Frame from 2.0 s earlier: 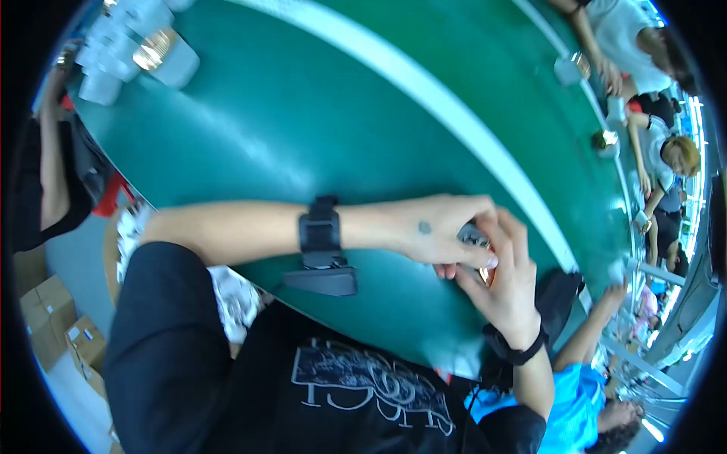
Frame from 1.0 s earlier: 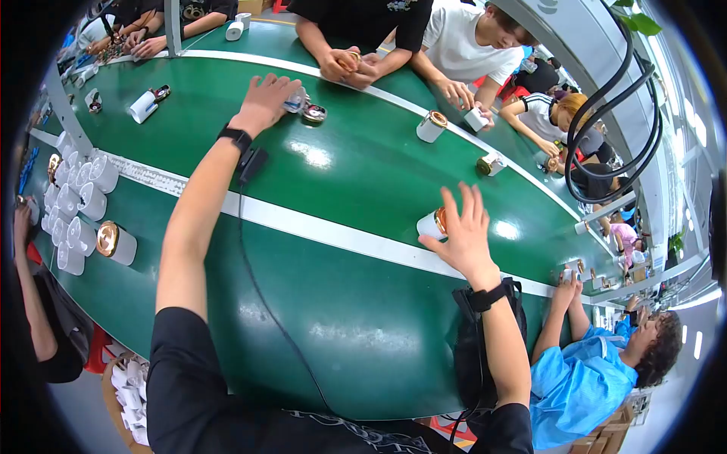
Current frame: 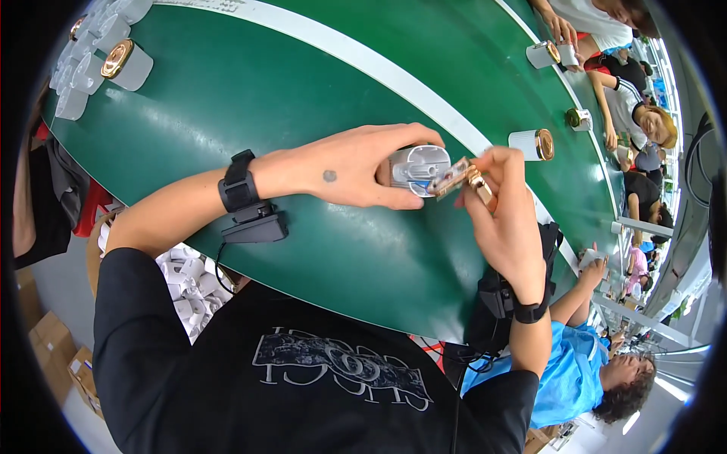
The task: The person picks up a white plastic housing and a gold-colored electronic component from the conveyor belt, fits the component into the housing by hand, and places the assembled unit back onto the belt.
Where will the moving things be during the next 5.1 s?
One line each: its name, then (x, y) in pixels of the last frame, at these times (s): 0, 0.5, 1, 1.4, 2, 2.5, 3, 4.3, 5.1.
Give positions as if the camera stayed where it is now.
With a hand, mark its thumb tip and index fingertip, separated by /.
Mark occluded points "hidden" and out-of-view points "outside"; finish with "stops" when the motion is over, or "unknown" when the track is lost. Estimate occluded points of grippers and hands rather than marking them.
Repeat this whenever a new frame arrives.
white plastic housing: (417, 169) (417, 185) (415, 191) (423, 194) (422, 191) (422, 189) (418, 174) (509, 127) (509, 127)
gold electronic component: (468, 182) (446, 168) (451, 177) (460, 185) (461, 189) (452, 187) (430, 179) (524, 128) (524, 128)
white plastic housing: hidden hidden hidden hidden hidden hidden hidden (420, 92) (387, 129)
gold electronic component: hidden hidden hidden hidden hidden hidden hidden (470, 72) (434, 97)
left hand: (406, 197)/(438, 149) (433, 192)/(439, 171) (417, 217)/(427, 176) (418, 222)/(422, 184) (416, 215)/(431, 177) (417, 217)/(429, 178) (444, 198)/(432, 180) (414, 98)/(416, 75) (416, 169)/(414, 129)
right hand: (461, 186)/(472, 149) (442, 183)/(438, 144) (434, 204)/(438, 151) (442, 222)/(449, 156) (438, 222)/(461, 153) (434, 221)/(447, 152) (412, 210)/(425, 136) (507, 84)/(436, 82) (485, 96)/(451, 74)

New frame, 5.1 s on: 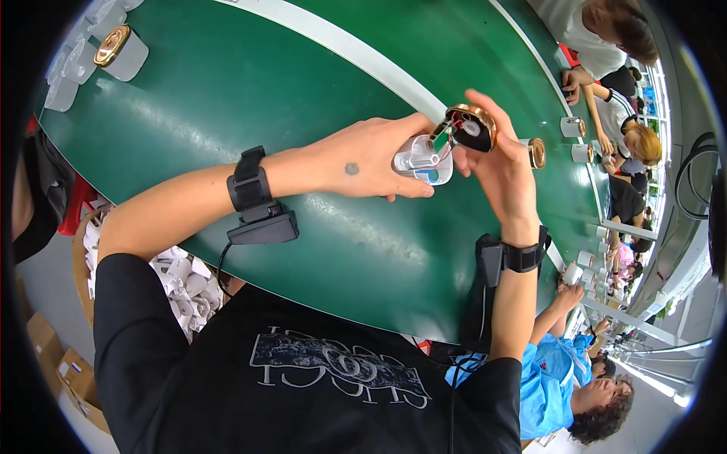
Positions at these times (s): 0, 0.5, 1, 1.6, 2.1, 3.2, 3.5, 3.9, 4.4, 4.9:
white plastic housing: (424, 160) (418, 166) (421, 159) (424, 179) (425, 167) (441, 180) (437, 167) stops
gold electronic component: (468, 128) (448, 162) (464, 185) (438, 159) (436, 149) (445, 147) (453, 149) (466, 152) stops
left hand: (431, 188)/(427, 145) (425, 190)/(432, 156) (428, 191)/(440, 155) (445, 168)/(442, 162) (444, 191)/(443, 147) (449, 170)/(442, 161) (452, 166)/(447, 149) (453, 193)/(458, 148) stops
right hand: (505, 122)/(470, 94) (469, 168)/(451, 127) (491, 186)/(462, 150) (456, 182)/(438, 140) (462, 183)/(453, 143) (464, 180)/(472, 128) (466, 184)/(477, 135) (475, 188)/(489, 139) (478, 182)/(490, 134) (473, 181)/(482, 136)

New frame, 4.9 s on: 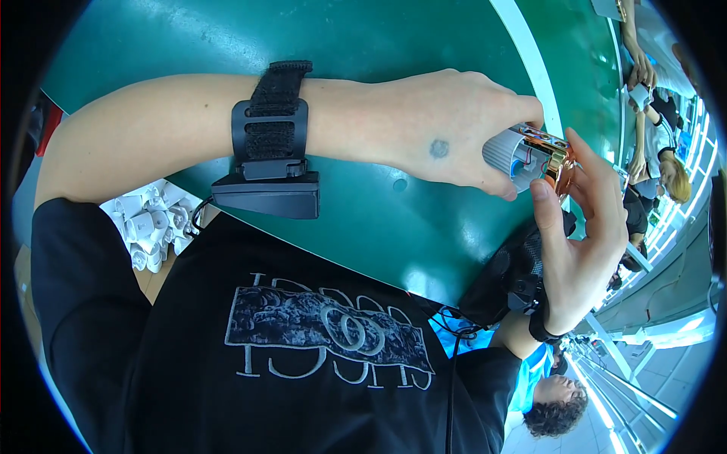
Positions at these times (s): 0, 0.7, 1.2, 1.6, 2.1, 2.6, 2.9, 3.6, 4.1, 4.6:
white plastic housing: (513, 158) (523, 120) (582, 102) (606, 136) stops
gold electronic component: (557, 161) (545, 136) (601, 116) (621, 146) stops
white plastic housing: hidden hidden hidden hidden outside (480, 64) (485, 79) (499, 97) (488, 97) (490, 100)
gold electronic component: hidden hidden hidden hidden (478, 1) (531, 94) (515, 77) (516, 76) (539, 110) (545, 105)
left hand: (505, 192)/(529, 134) (526, 159)/(524, 123) unknown
right hand: (537, 184)/(569, 138) (471, 150)/(536, 85) (560, 97)/(600, 91) (573, 100)/(620, 91) (500, 24)/(531, 12) (535, 104)/(525, 98) (564, 70)/(521, 87) (537, 73)/(539, 72) (500, 123)/(542, 83) (509, 107)/(543, 80)

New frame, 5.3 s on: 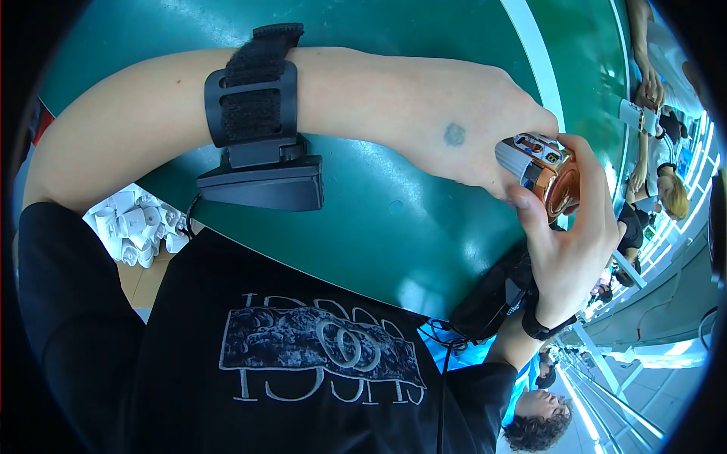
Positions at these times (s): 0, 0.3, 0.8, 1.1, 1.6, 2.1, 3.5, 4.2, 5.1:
white plastic housing: (518, 159) (508, 174) (485, 133) (516, 128) (583, 116) (614, 150) stops
gold electronic component: (554, 179) (540, 174) (517, 156) (551, 150) (604, 130) (629, 168) stops
white plastic housing: hidden hidden hidden hidden hidden hidden (535, 61) (541, 66) (552, 37)
gold electronic component: hidden hidden hidden hidden hidden hidden (706, 183) (644, 143) (598, 53)
left hand: (515, 194)/(523, 153) (530, 188)/(537, 154) (504, 162)/(513, 130) (528, 109)/(525, 97) unknown
right hand: (510, 184)/(567, 135) (478, 186)/(551, 106) (443, 161)/(521, 81) (484, 140)/(548, 89) (566, 114)/(592, 124) (596, 111)/(642, 119) (548, 162)/(523, 99) (579, 142)/(518, 121) (541, 112)/(560, 92)

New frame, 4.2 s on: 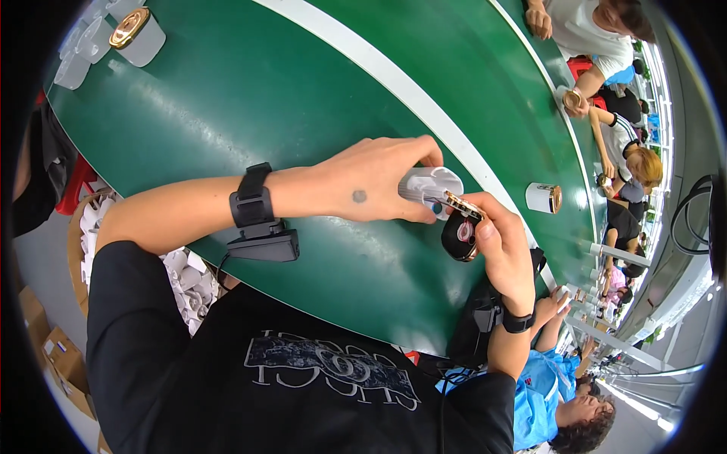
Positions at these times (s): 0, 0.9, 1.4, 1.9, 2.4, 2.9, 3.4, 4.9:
white plastic housing: (431, 188) (419, 164) (420, 159) (419, 175) (427, 181) (425, 184) (428, 184) (423, 201)
gold electronic component: (461, 229) (446, 160) (454, 159) (454, 170) (463, 178) (455, 180) (457, 184) (442, 190)
left hand: (426, 215)/(437, 162) (441, 192)/(444, 172) (435, 187)/(431, 171) (438, 197)/(421, 181) (430, 205)/(443, 178) (435, 211)/(452, 182) (422, 218)/(435, 189) (429, 231)/(450, 193)
right hand: (478, 218)/(451, 209) (463, 198)/(478, 173) (479, 181)/(482, 171) (474, 200)/(484, 176) (479, 196)/(487, 180) (474, 198)/(481, 184) (493, 181)/(467, 185) (479, 203)/(478, 187)

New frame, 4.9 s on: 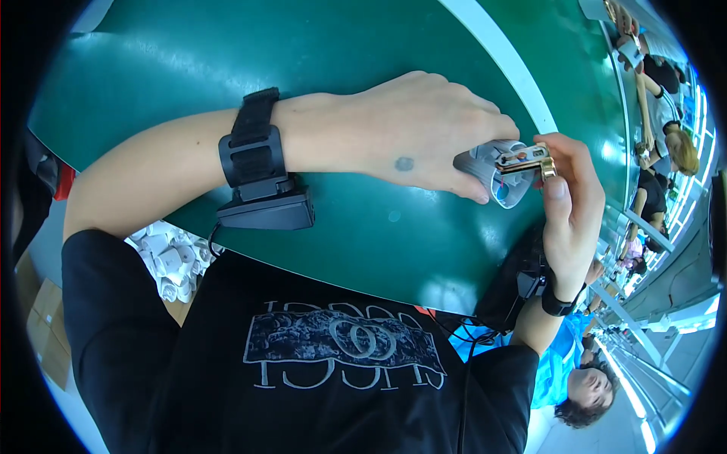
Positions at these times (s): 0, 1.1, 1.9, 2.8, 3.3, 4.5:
gold electronic component: (534, 162) (545, 184) (540, 183) (527, 190) (539, 195) (537, 196)
right hand: (546, 165)/(538, 138) (493, 207)/(558, 148) (485, 215)/(552, 146) (472, 231)/(524, 146) (476, 224)/(546, 148) (490, 223)/(545, 153)

